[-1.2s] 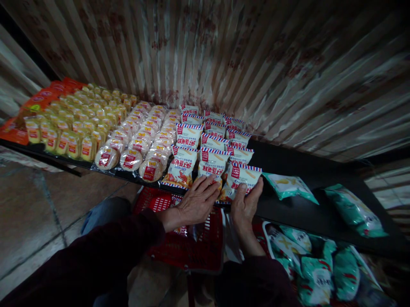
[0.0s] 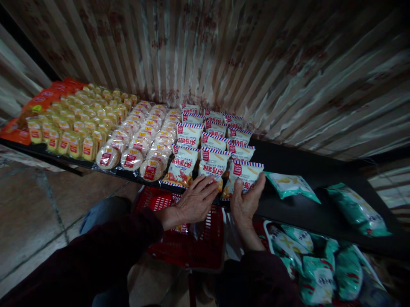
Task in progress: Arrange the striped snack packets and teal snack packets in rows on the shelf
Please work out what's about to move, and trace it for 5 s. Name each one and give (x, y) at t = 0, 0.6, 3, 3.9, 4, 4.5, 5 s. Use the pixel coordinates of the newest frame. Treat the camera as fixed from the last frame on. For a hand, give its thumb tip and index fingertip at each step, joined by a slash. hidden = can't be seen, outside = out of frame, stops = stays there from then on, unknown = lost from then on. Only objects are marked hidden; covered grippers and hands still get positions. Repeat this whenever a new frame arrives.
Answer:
striped snack packet: (181, 216) (181, 216) (173, 226) (182, 229) (181, 227) (183, 222) (198, 217)
left hand: (211, 202)/(220, 192) (208, 205)/(219, 194) (176, 214)/(171, 214) (181, 214)/(182, 207) (181, 213)/(182, 206) (187, 195)/(188, 198) (205, 211)/(198, 190)

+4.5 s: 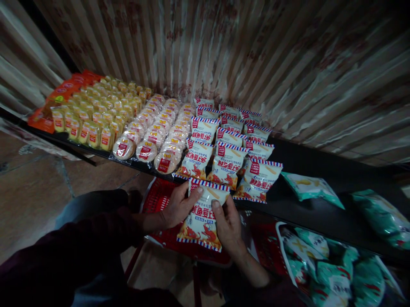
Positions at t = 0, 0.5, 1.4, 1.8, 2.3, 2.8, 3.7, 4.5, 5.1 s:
striped snack packet: (204, 215) (220, 208) (227, 212) (229, 215) (225, 213) (213, 211) (216, 204) (210, 201) (208, 204)
left hand: (202, 189)/(202, 192) (222, 207)/(213, 186) (208, 192)/(207, 183) (226, 209)/(219, 189) (241, 237)/(221, 189) (223, 220)/(218, 194) (208, 209)/(214, 191) (202, 184)/(206, 184) (200, 185)/(202, 184)
right hand: (214, 201)/(213, 194) (242, 191)/(232, 193) (252, 190)/(243, 198) (247, 190)/(242, 196) (243, 199)/(235, 192) (234, 202)/(228, 193) (225, 202)/(237, 186) (221, 202)/(220, 190) (226, 202)/(225, 199)

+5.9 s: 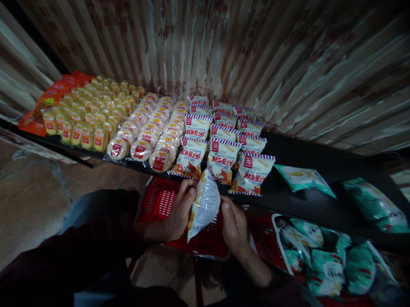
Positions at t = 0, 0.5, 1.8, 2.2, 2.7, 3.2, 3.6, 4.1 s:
striped snack packet: (204, 204) (212, 204) (206, 195) (206, 194) (215, 177) (236, 163) (302, 143) (311, 124)
left hand: (194, 188)/(199, 191) (201, 204)/(207, 193) (201, 192)/(196, 184) (201, 190)/(197, 178) (211, 173)/(204, 164) (231, 159)/(225, 150) (292, 139)/(284, 132) (308, 123)/(296, 119)
right hand: (223, 204)/(210, 201) (215, 213)/(207, 190) (205, 205)/(211, 188) (212, 200)/(216, 185) (227, 186)/(225, 170) (241, 169)/(241, 159) (307, 148)/(297, 142) (317, 127)/(310, 126)

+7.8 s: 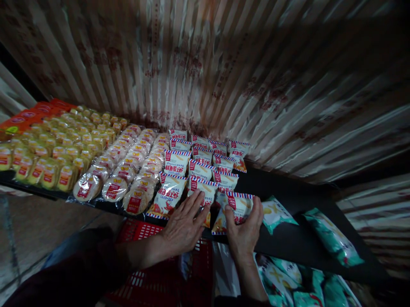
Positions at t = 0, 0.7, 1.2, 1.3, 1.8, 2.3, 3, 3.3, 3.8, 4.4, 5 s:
striped snack packet: (167, 196) (167, 196) (167, 196) (167, 196) (169, 194) (168, 194) (170, 189) (171, 188) (169, 188) (168, 191) (168, 191)
left hand: (200, 225)/(210, 205) (199, 223)/(210, 205) (198, 222)/(211, 204) (199, 223)/(211, 204) (172, 220)/(185, 202) (161, 221)/(173, 200) (168, 213)/(177, 193) (170, 210)/(177, 191) (169, 208)/(179, 193) (182, 217)/(191, 201) (182, 215)/(192, 201)
right hand: (227, 206)/(254, 195) (230, 204)/(247, 195) (238, 205)/(249, 197) (238, 206)/(249, 197) (193, 233)/(199, 214) (169, 220)/(172, 200) (173, 212)/(174, 193) (173, 211)/(174, 193) (183, 217)/(178, 202) (195, 229)/(194, 212) (193, 225)/(194, 207)

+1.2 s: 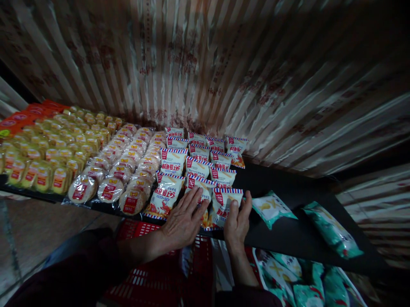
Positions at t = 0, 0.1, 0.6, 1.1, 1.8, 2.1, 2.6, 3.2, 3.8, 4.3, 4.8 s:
striped snack packet: (165, 194) (165, 194) (166, 192) (166, 192) (167, 188) (167, 186) (165, 186) (163, 190) stops
left hand: (196, 220)/(208, 202) (197, 220)/(209, 202) (170, 218)/(182, 201) (159, 220)/(170, 199) (166, 212)/(173, 192) (168, 209)/(174, 189) (166, 207)/(176, 191) (180, 215)/(188, 199) (179, 213)/(190, 199) (182, 213)/(190, 195) (184, 215)/(191, 197)
right hand: (235, 202)/(247, 192) (235, 203)/(248, 193) (190, 231)/(195, 212) (166, 219)/(168, 199) (170, 210)/(170, 191) (170, 210)/(170, 191) (180, 215)/(174, 200) (193, 227)/(191, 210) (190, 223)/(191, 205) (188, 215)/(191, 196) (187, 217)/(193, 197)

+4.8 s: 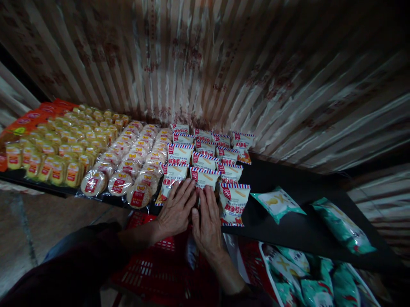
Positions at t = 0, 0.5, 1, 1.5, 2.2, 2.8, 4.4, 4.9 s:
left hand: (191, 209)/(198, 192) (195, 212)/(203, 195) (198, 214)/(208, 199) stops
right hand: (195, 211)/(201, 191) (229, 207)/(255, 193) (231, 204)/(257, 195) (228, 203)/(243, 190) (234, 203)/(253, 193) (235, 203)/(251, 192) unknown

